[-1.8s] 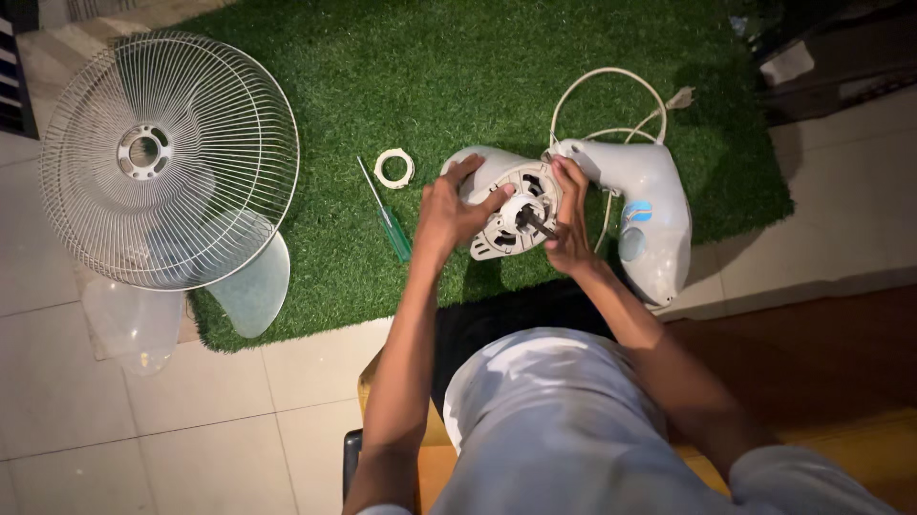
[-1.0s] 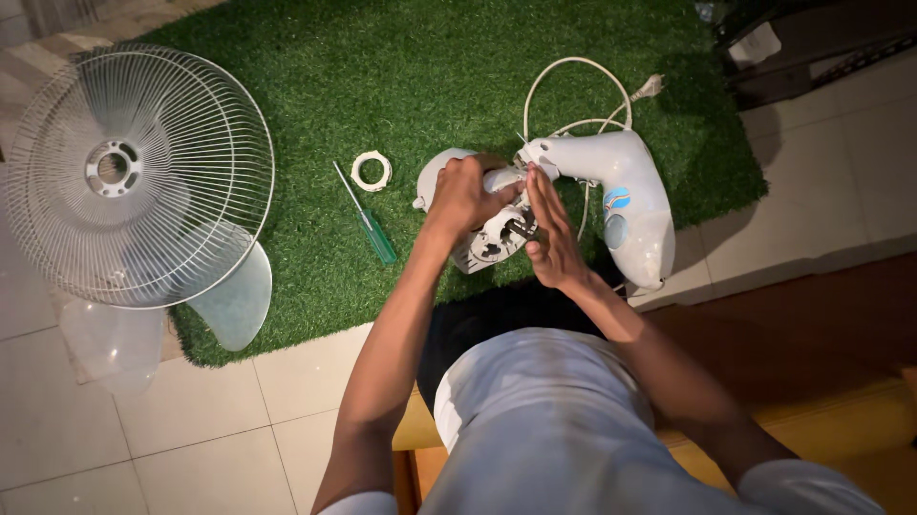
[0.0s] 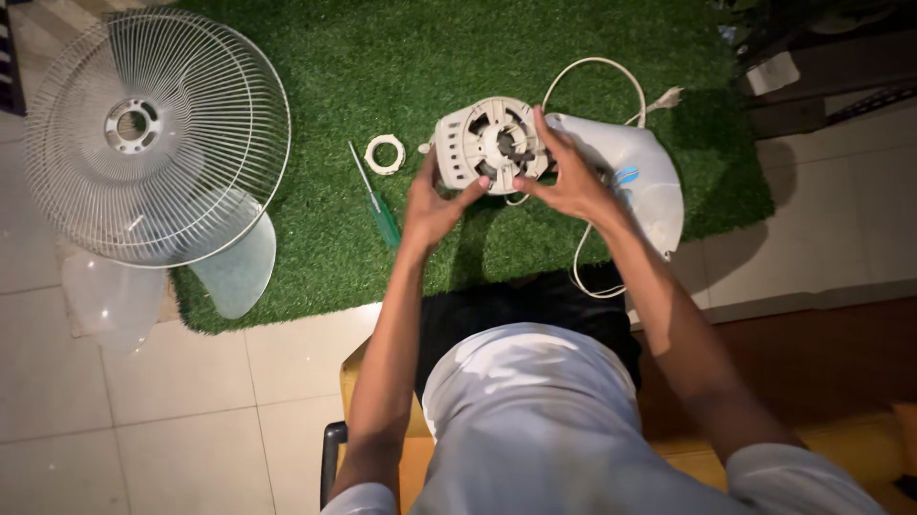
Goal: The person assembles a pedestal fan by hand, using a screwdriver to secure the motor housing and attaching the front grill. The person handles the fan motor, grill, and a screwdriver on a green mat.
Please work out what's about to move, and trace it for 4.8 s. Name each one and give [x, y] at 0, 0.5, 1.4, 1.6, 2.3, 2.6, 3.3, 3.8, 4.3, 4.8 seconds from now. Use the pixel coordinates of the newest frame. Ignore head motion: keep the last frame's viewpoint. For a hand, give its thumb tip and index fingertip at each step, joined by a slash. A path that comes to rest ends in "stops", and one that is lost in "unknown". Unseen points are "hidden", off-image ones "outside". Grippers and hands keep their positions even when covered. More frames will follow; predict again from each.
white fan motor with neck and cord: [500, 146] [500, 138] [503, 126] [506, 125] [502, 120] [491, 118] [485, 118] [480, 119] [496, 121] [517, 117]
left hand: [488, 182]/[448, 137] [480, 171]/[465, 149] [527, 168]/[441, 137] [528, 171]/[447, 133] [501, 178]/[443, 143] [396, 218]/[384, 212] [324, 199]/[321, 194] [324, 205]/[323, 206] [426, 204]/[433, 199] [506, 170]/[508, 165]
right hand: [511, 190]/[541, 106] [508, 181]/[545, 103] [534, 157]/[544, 115] [534, 159]/[539, 118] [532, 150]/[558, 105] [540, 146]/[552, 109] [540, 144]/[544, 112] [527, 160]/[545, 129] [539, 177]/[549, 98] [542, 153]/[525, 124]

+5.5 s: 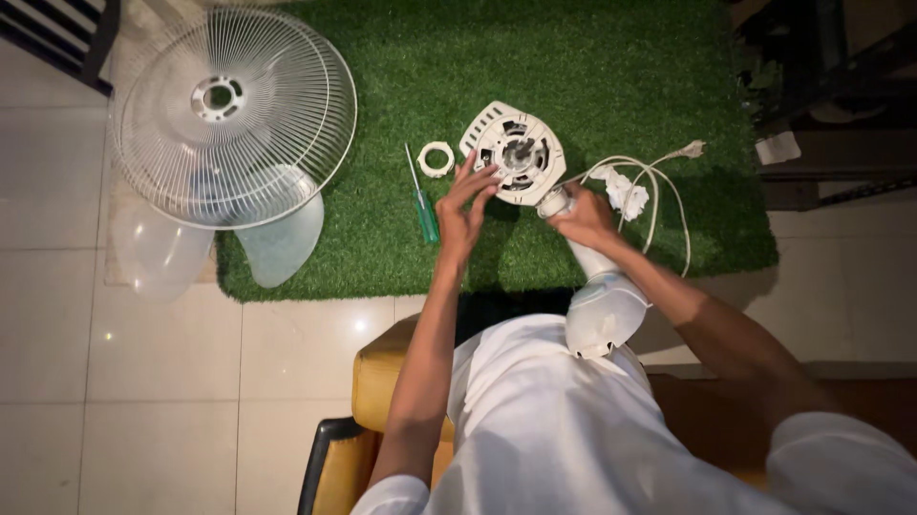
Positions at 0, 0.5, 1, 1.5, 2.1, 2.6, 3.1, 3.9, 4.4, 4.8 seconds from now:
left hand: [493, 184]/[498, 177] [492, 182]/[499, 176] [492, 177]/[500, 174] [498, 175]/[500, 168] [501, 177]/[497, 169] [503, 178]/[500, 173] [504, 178]/[499, 171] [510, 185]/[501, 175] stops
right hand: [551, 224]/[560, 186] [552, 220]/[564, 189] [551, 210]/[563, 181] [550, 206]/[566, 179] [549, 206]/[564, 182] [551, 208]/[566, 180] [558, 213]/[573, 182] stops

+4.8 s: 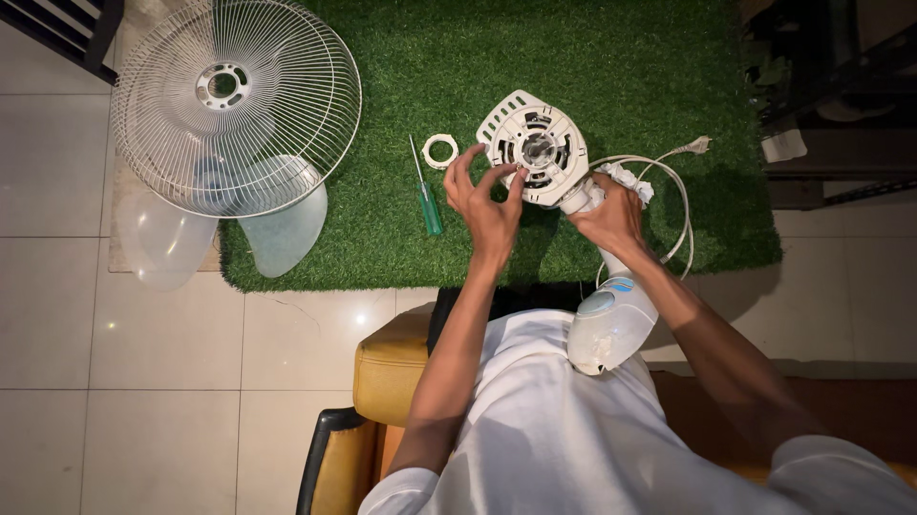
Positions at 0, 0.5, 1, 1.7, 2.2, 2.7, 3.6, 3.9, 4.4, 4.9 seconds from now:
green-handled screwdriver: [426, 190] [426, 190] [426, 190] [426, 190] [423, 189] [443, 168] [488, 178] [487, 179] [500, 161] [507, 147]
left hand: [525, 178]/[515, 173] [523, 175]/[517, 169] [525, 177]/[518, 170] [483, 172]/[475, 161] [417, 200]/[432, 192] [451, 172]/[452, 152] [494, 186]/[493, 160] [495, 185]/[497, 161] [515, 176]/[506, 147] [513, 170]/[486, 129]

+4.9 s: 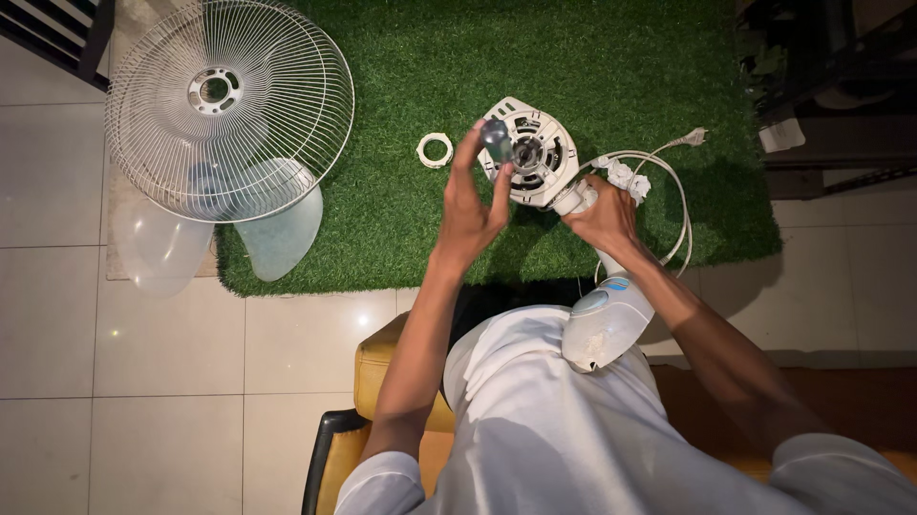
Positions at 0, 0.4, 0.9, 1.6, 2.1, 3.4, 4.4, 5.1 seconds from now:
green-handled screwdriver: [500, 146] [496, 142] [499, 150] [499, 153] [501, 173] [446, 236] [492, 192] [499, 184]
left hand: [509, 168]/[479, 128] [509, 151]/[468, 105] [477, 156]/[505, 127] [490, 151]/[504, 117] [501, 154]/[523, 137] [462, 239]/[431, 198] [476, 214]/[475, 203] [468, 204]/[470, 205]

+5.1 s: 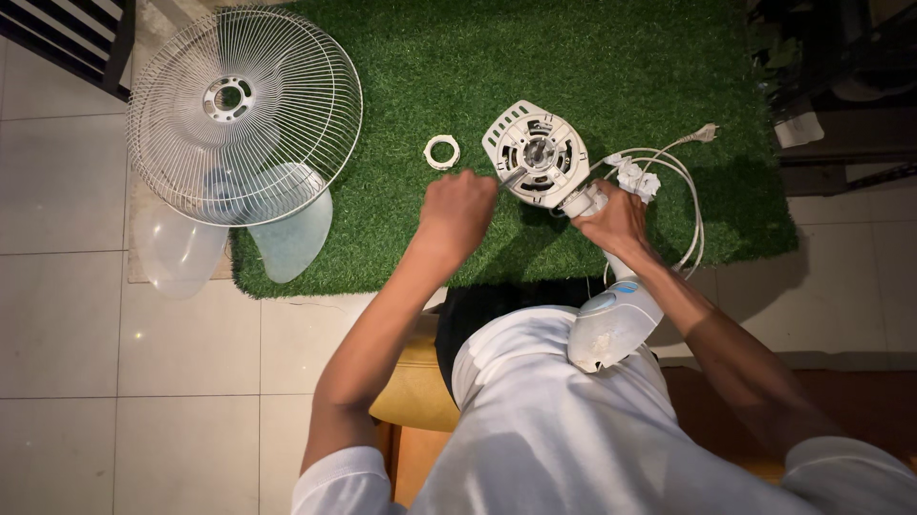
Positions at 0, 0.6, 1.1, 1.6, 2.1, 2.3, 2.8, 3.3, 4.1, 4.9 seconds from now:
green-handled screwdriver: [503, 182] [493, 147] [502, 136] stops
left hand: [473, 203]/[476, 204] [512, 155]/[494, 127] [521, 149]/[499, 102] [521, 154]/[501, 109] [514, 151]/[497, 108] [524, 153]/[507, 111] [524, 147]/[503, 97] [504, 138]/[521, 105] [495, 130]/[507, 115] [497, 131]/[517, 96]

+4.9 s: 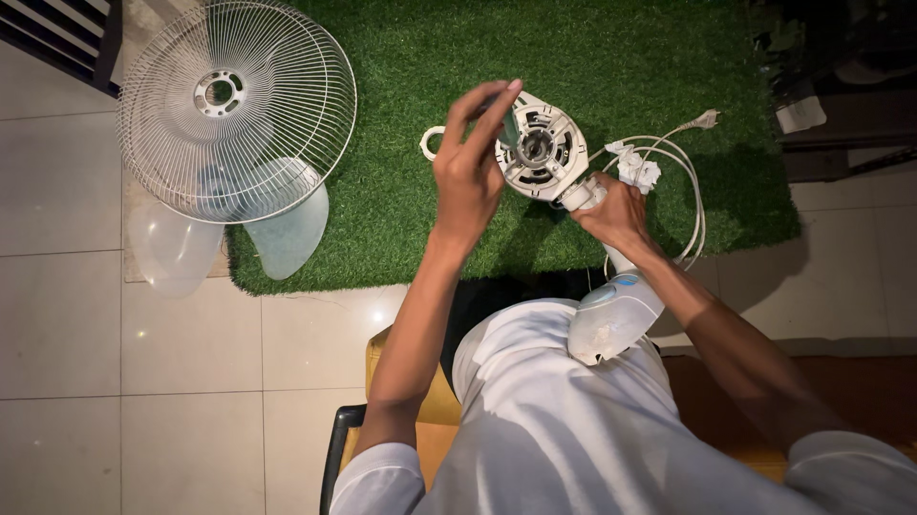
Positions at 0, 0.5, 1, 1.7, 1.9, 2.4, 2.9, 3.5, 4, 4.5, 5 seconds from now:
white fan motor with neck and cord: [540, 150] [541, 151] [541, 151] [540, 153] [541, 153] [542, 153] [542, 155] [539, 157] [540, 157] [538, 158] [528, 170]
green-handled screwdriver: [510, 130] [512, 132] [511, 138] [511, 138] [523, 145] [520, 134] [520, 141] [527, 138] [522, 134] [522, 142] [505, 156]
left hand: [497, 124]/[517, 88] [514, 137]/[520, 96] [517, 134]/[538, 94] [518, 141]/[520, 106] [510, 150]/[545, 120] [505, 135]/[533, 105] [530, 142]/[539, 117] [510, 145]/[549, 127] [504, 141]/[541, 114] [526, 148]/[541, 112] [484, 157]/[516, 126]
right hand: [579, 216]/[596, 175] [578, 215]/[597, 174] [577, 216]/[596, 174] [575, 216]/[593, 176] [575, 217]/[593, 179] [575, 214]/[591, 181] [575, 216]/[591, 181] [573, 216]/[589, 178] [575, 218]/[591, 179] [576, 218]/[582, 195] [581, 218]/[585, 172]

